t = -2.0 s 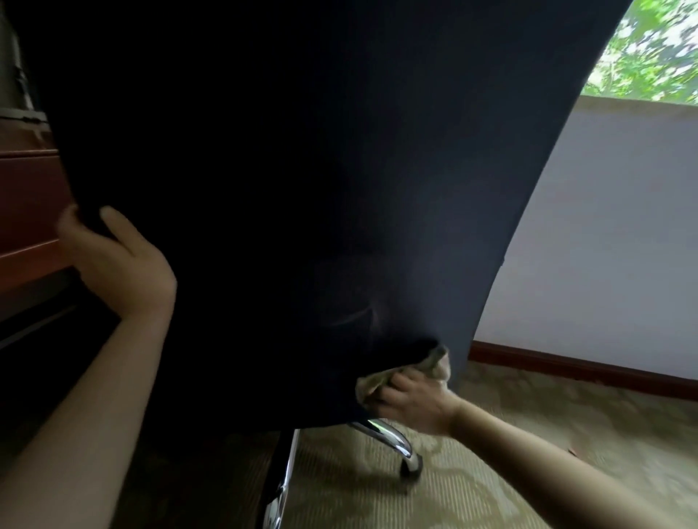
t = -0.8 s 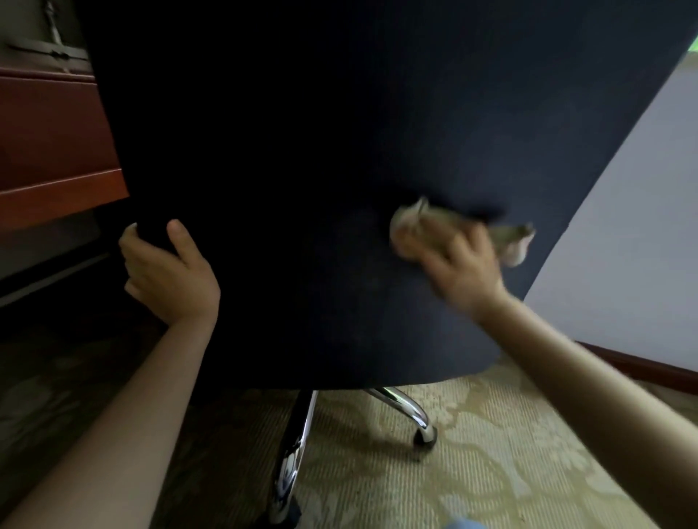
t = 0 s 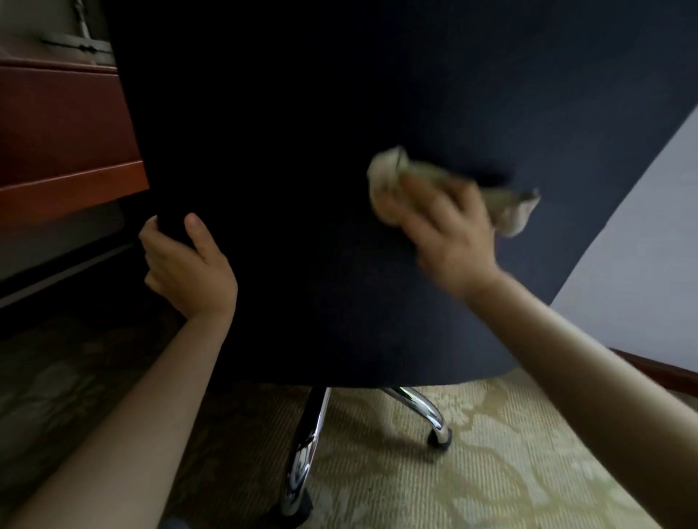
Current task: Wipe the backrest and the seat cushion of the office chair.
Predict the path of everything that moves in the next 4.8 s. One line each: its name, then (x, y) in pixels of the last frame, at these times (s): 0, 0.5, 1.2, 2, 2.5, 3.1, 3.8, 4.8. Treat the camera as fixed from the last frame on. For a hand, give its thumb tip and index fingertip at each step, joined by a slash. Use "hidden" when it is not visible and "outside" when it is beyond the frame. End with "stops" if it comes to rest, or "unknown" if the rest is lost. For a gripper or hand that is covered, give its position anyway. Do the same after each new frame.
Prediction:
pale green rag: (449, 190) (404, 349) (437, 319) (485, 371) (538, 248) (510, 265) (513, 272) (490, 325)
black office chair: (354, 207) (361, 208) (356, 204) (352, 213) (365, 208) (404, 201) (427, 245) (423, 256)
left hand: (177, 215)/(166, 218) (174, 215)/(162, 217) (162, 211)/(151, 212) (172, 216)/(154, 215) (206, 233)/(181, 234) (281, 265)/(234, 251) (441, 334)/(429, 291) (254, 290)/(234, 274)
right hand: (417, 209)/(382, 184) (388, 374)/(359, 362) (407, 343)/(384, 324) (500, 374)/(510, 371) (541, 250)/(558, 233) (500, 276)/(510, 257) (539, 239)/(542, 228) (492, 332)/(494, 312)

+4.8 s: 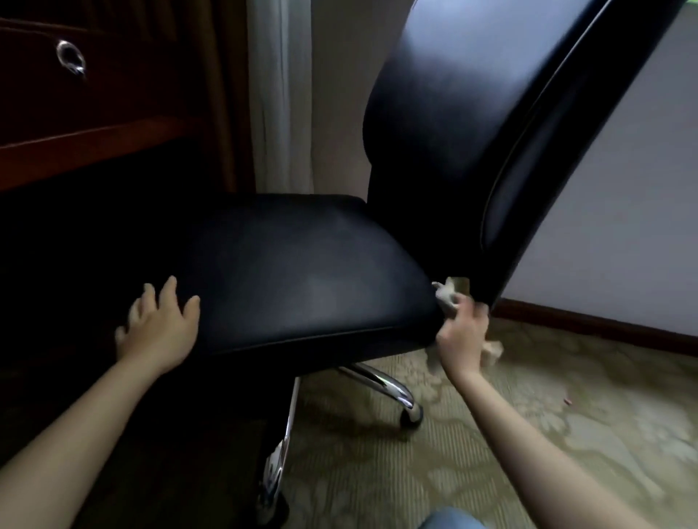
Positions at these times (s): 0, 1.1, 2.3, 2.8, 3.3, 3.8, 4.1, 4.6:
pale green rag: (454, 305) (328, 396) (426, 345) (473, 334) (307, 389) (412, 339) (243, 341) (426, 302)
black office chair: (382, 240) (354, 253) (308, 252) (304, 250) (301, 245) (304, 248) (309, 248) (308, 238)
left hand: (194, 295)/(167, 278) (270, 316)/(224, 313) (132, 297)/(98, 294) (135, 304)/(113, 310) (136, 304)/(115, 311) (135, 303)/(115, 311) (134, 302)/(118, 313) (134, 302)/(121, 309)
right hand: (457, 313)/(457, 292) (314, 416)/(320, 385) (406, 370)/(399, 353) (457, 352)/(466, 338) (271, 429)/(283, 390) (388, 366)/(388, 338) (216, 395)/(205, 368) (424, 290)/(414, 269)

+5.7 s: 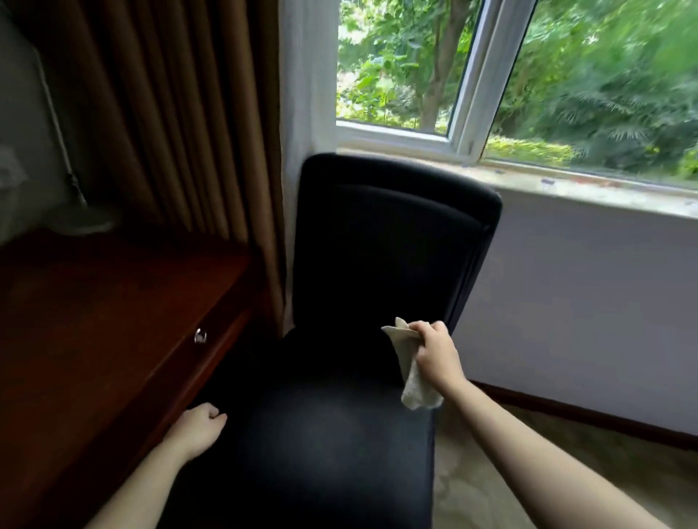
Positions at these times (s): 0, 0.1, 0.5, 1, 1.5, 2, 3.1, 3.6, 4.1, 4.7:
pale green rag: (410, 365) (427, 332) (400, 262) (332, 200) (300, 201) (318, 213) (477, 244) (445, 245) (360, 251) (282, 227)
black office chair: (360, 354) (360, 354) (360, 354) (360, 354) (368, 342) (382, 354) (529, 432) (491, 397) (437, 373) (426, 351)
left hand: (224, 412)/(219, 413) (221, 371)/(220, 374) (366, 251)/(340, 209) (344, 198)/(337, 184) (303, 200)/(310, 195) (319, 205)/(326, 216) (480, 238)/(490, 245) (450, 241)/(459, 237) (362, 245)/(370, 242) (283, 218)/(278, 204)
right hand: (420, 342)/(405, 326) (436, 305)/(419, 294) (408, 238)/(405, 230) (406, 156)/(405, 158) (442, 179)/(469, 185) (469, 193)/(499, 203) outside (679, 237)/outside (539, 202)/(546, 201) (348, 198)/(365, 186)

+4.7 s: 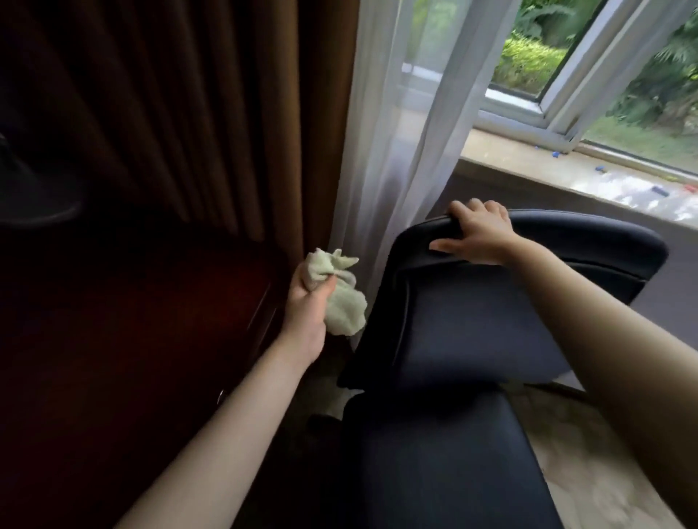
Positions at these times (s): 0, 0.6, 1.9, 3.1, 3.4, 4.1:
pale green rag: (337, 292) (364, 379) (352, 402) (383, 418) (365, 384) (339, 485)
black office chair: (458, 365) (461, 368) (448, 387) stops
left hand: (338, 278)/(331, 256) (365, 366)/(358, 353) (350, 403)/(342, 377) (343, 449)/(339, 427) (332, 476)/(342, 474) (299, 470)/(310, 474)
right hand: (426, 242)/(446, 217) (436, 235)/(453, 209) (450, 298)/(457, 275) (363, 440)/(375, 409) (356, 399)/(360, 378) (346, 503)/(335, 482)

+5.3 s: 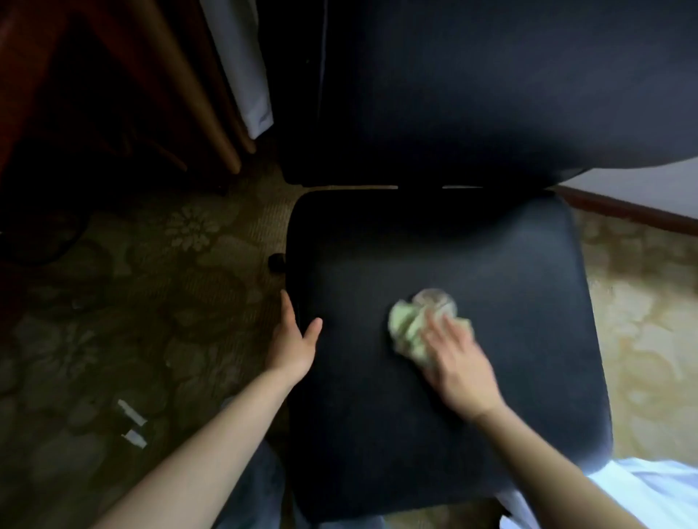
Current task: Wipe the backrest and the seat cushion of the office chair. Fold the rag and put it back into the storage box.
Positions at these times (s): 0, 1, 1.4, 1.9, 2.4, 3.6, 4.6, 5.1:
pale green rag: (423, 324) (526, 255) (508, 252) (334, 397) (393, 304) (404, 349) hidden hidden
black office chair: (436, 229) (460, 227) (476, 236) (500, 262) (509, 291) (522, 327) outside outside
left hand: (317, 316)/(281, 288) (318, 270)/(292, 245) (350, 300)/(321, 275) (329, 270)/(340, 233) (270, 323)/(246, 323) (314, 271)/(300, 249) unknown
right hand: (422, 346)/(422, 322) (504, 275)/(519, 260) (480, 266)/(490, 251) (356, 452)/(330, 422) (401, 332)/(386, 305) (411, 394)/(387, 364) unknown

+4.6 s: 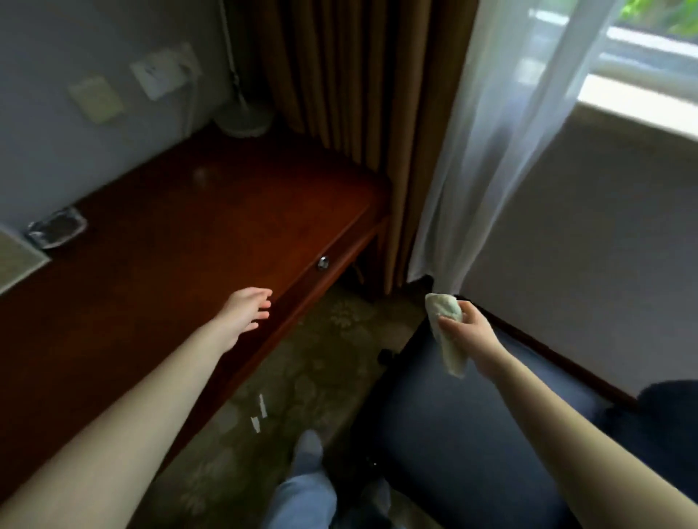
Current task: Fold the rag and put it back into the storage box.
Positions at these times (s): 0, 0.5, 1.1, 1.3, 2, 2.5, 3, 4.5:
pale green rag: (447, 329) (226, 316) (80, 397) (106, 356) (178, 270) (242, 190) (217, 172) (145, 211)
left hand: (265, 295)/(272, 293) (87, 401)/(71, 389) (10, 449)/outside (11, 461)/outside (51, 346)/(46, 358) (127, 287)/(111, 289) (99, 302)/(106, 285) (38, 324)/(41, 304)
right hand: (440, 320)/(441, 308) (215, 306)/(216, 287) (80, 426)/(60, 412) (98, 385)/(110, 363) (170, 289)/(174, 266) (230, 208)/(240, 194) (213, 186)/(215, 177) (147, 230)/(143, 204)

